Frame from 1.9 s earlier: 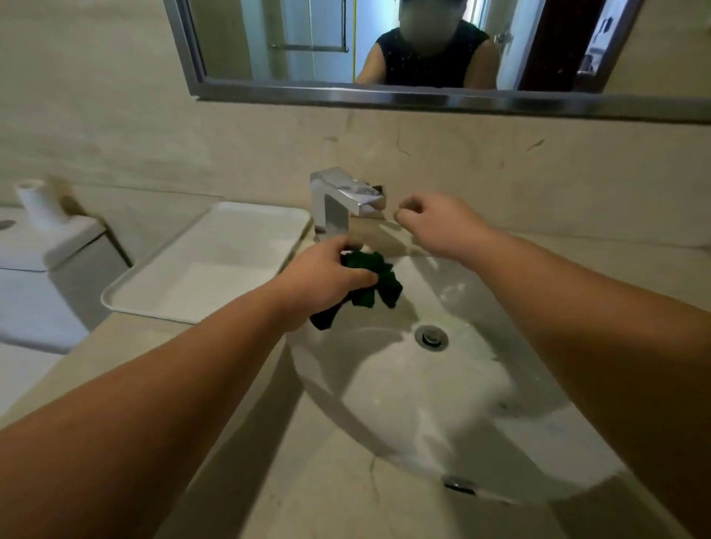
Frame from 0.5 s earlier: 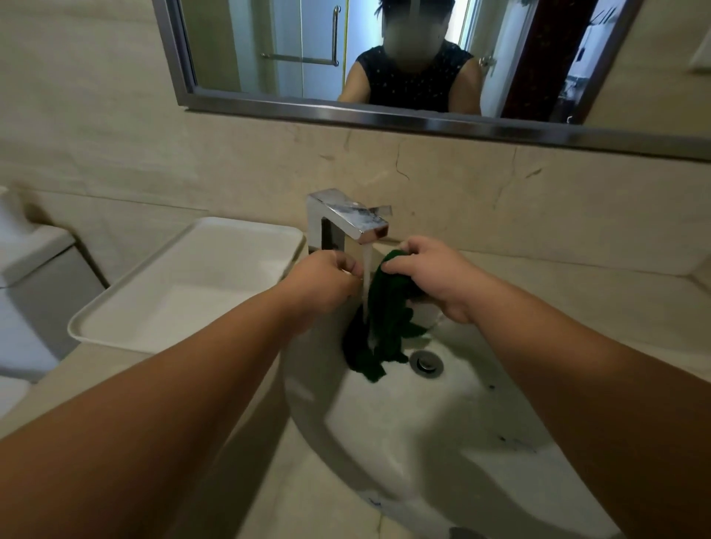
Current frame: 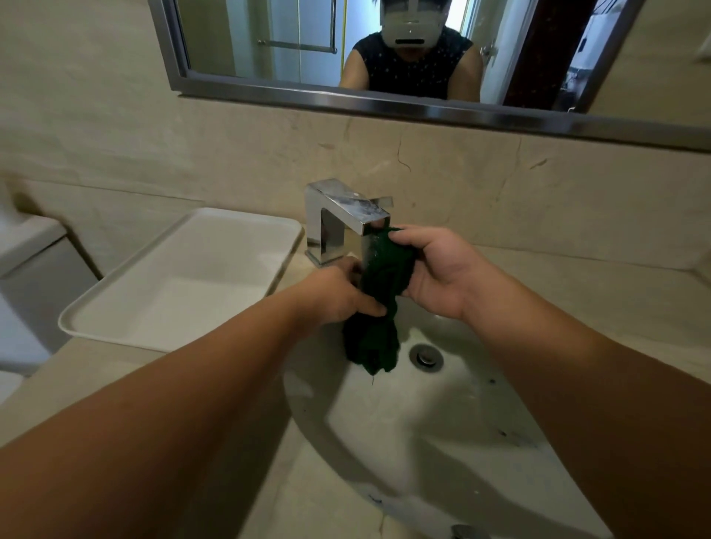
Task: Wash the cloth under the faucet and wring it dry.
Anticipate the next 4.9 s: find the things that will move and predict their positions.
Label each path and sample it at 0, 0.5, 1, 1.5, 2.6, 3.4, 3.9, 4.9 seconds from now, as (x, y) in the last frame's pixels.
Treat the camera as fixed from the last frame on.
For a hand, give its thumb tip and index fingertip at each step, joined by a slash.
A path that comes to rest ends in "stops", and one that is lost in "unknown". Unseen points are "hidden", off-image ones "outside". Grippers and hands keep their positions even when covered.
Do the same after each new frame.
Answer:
dark green cloth: (378, 298) (392, 280) (381, 289) (378, 284) (383, 307) (365, 297) (384, 277) (370, 317)
left hand: (389, 317)/(378, 283) (380, 295)/(378, 289) (368, 262)/(369, 238) (381, 312)/(377, 301) (374, 322)/(374, 314) (381, 329)/(360, 303) (380, 308)/(371, 297) (363, 303)/(372, 287)
right hand: (391, 241)/(371, 237) (444, 233)/(434, 236) (406, 268)/(368, 295) (395, 260)/(379, 263) (381, 335)/(390, 331) (381, 245)/(373, 247) (442, 225)/(431, 228) (371, 265)/(367, 266)

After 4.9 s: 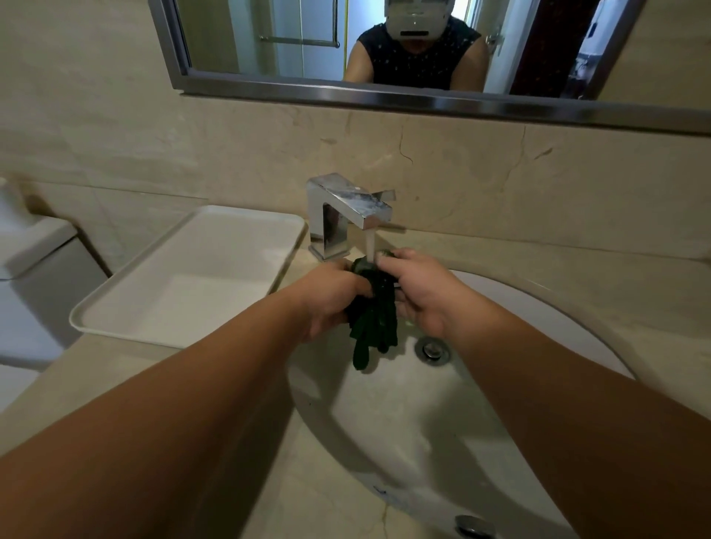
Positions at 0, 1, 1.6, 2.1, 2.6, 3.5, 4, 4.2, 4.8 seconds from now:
dark green cloth: (374, 311) (376, 286) (384, 292) (383, 301) (417, 322) (366, 309) (383, 300) (379, 293) (403, 290)
left hand: (366, 297)/(376, 281) (386, 315)/(381, 322) (376, 309)/(375, 299) (370, 280)/(366, 290) (358, 245)/(369, 257) (394, 272)/(392, 273) (377, 270)/(385, 283) (387, 261)/(379, 282) (380, 298)/(385, 268)
right hand: (374, 259)/(370, 260) (355, 245)/(357, 255) (386, 259)/(379, 269) (416, 292)/(407, 283) (403, 303)/(401, 313) (393, 255)/(362, 267) (373, 320)/(389, 244) (367, 306)/(364, 282) (395, 276)/(389, 291)

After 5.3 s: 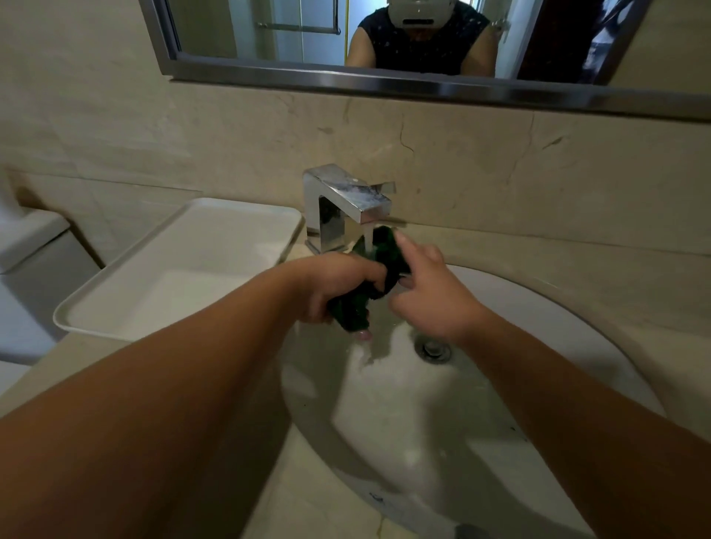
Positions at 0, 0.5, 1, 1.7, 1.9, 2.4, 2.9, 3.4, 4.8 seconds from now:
dark green cloth: (375, 272) (376, 288) (387, 282) (382, 274) (381, 278) (389, 295) (383, 283) (389, 255) (388, 277)
left hand: (384, 293)/(380, 292) (370, 307)/(359, 306) (383, 290)/(374, 272) (383, 316)/(376, 308) (384, 303)/(376, 301) (368, 292)/(373, 285) (359, 280)/(357, 272) (381, 270)/(380, 244) (381, 278)/(380, 269)
right hand: (391, 295)/(381, 236) (376, 294)/(374, 284) (379, 316)/(381, 303) (388, 301)/(369, 243) (383, 289)/(381, 272) (386, 317)/(396, 315) (381, 293)/(374, 279) (395, 238)/(388, 247) (410, 230)/(392, 195)

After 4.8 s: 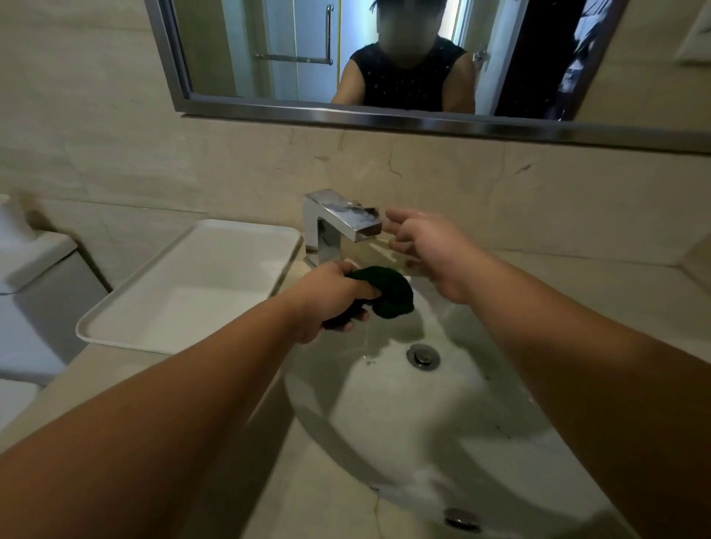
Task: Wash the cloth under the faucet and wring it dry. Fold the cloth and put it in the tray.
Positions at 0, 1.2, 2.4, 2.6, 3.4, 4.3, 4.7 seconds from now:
dark green cloth: (380, 289) (421, 281) (440, 322) (434, 333) (401, 305) (337, 331) (299, 382)
left hand: (374, 290)/(373, 282) (408, 298)/(408, 296) (416, 304)/(430, 282) (421, 298)/(437, 278) (385, 347)/(384, 328) (326, 269)/(317, 259) (263, 360)/(249, 344)
right hand: (398, 247)/(382, 216) (447, 289)/(449, 267) (454, 321)/(456, 334) (446, 334)/(447, 340) (434, 303)/(424, 276) (338, 192)/(335, 194) (282, 290)/(280, 297)

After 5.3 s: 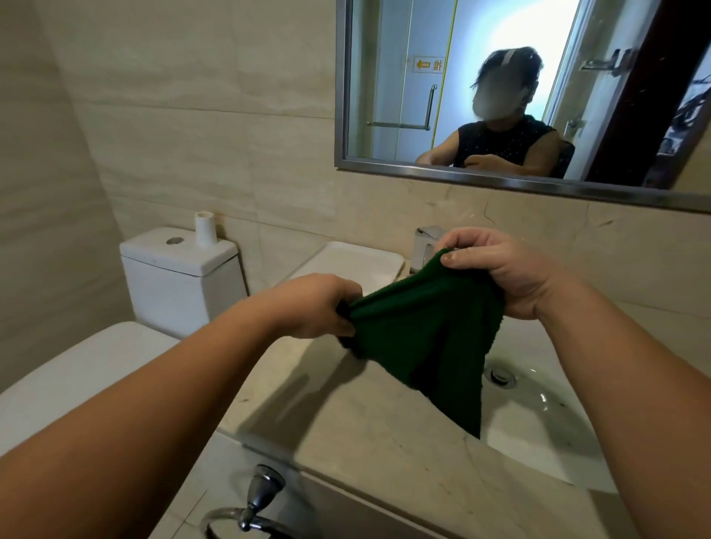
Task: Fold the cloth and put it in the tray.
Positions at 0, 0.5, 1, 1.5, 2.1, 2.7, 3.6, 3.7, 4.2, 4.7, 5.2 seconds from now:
dark green cloth: (433, 331) (363, 294) (332, 278) (329, 401) (325, 374) (343, 368) (362, 272) (367, 296) (361, 307) (347, 319) (349, 359)
left hand: (351, 326)/(354, 318) (313, 249)/(297, 246) (255, 218)/(254, 216) (232, 385)/(241, 385) (261, 351)/(265, 339) (369, 325)/(371, 292) (359, 208)/(363, 196) (361, 217)/(361, 201) (343, 235)/(331, 228) (323, 208)/(329, 195) (341, 333)/(345, 327)
right hand: (439, 265)/(436, 261) (443, 226)/(450, 224) (428, 210)/(425, 214) (413, 383)/(407, 387) (400, 345)/(399, 352) (379, 317)/(379, 327) (404, 176)/(405, 159) (384, 197)/(374, 186) (393, 223)/(377, 213) (387, 199)/(377, 186) (383, 334)/(368, 333)

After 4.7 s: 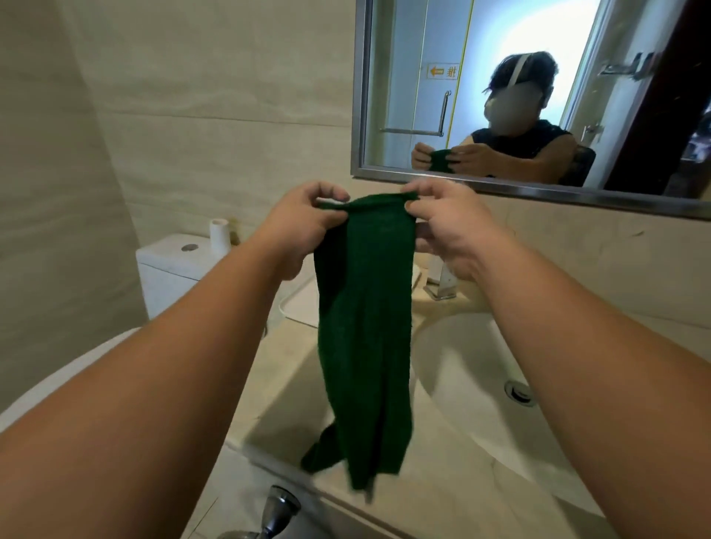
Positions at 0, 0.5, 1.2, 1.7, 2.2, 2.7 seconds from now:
dark green cloth: (367, 333) (368, 376) (366, 365) (361, 299) (352, 251) (344, 310)
left hand: (342, 219)/(349, 206) (360, 349)/(364, 342) (338, 324)/(337, 319) (339, 252)/(333, 248) (327, 227)/(329, 221) (330, 287)/(323, 273)
right hand: (410, 210)/(398, 197) (403, 350)/(388, 348) (388, 314)/(385, 310) (396, 254)/(393, 245) (387, 229)/(381, 221) (369, 295)/(368, 293)

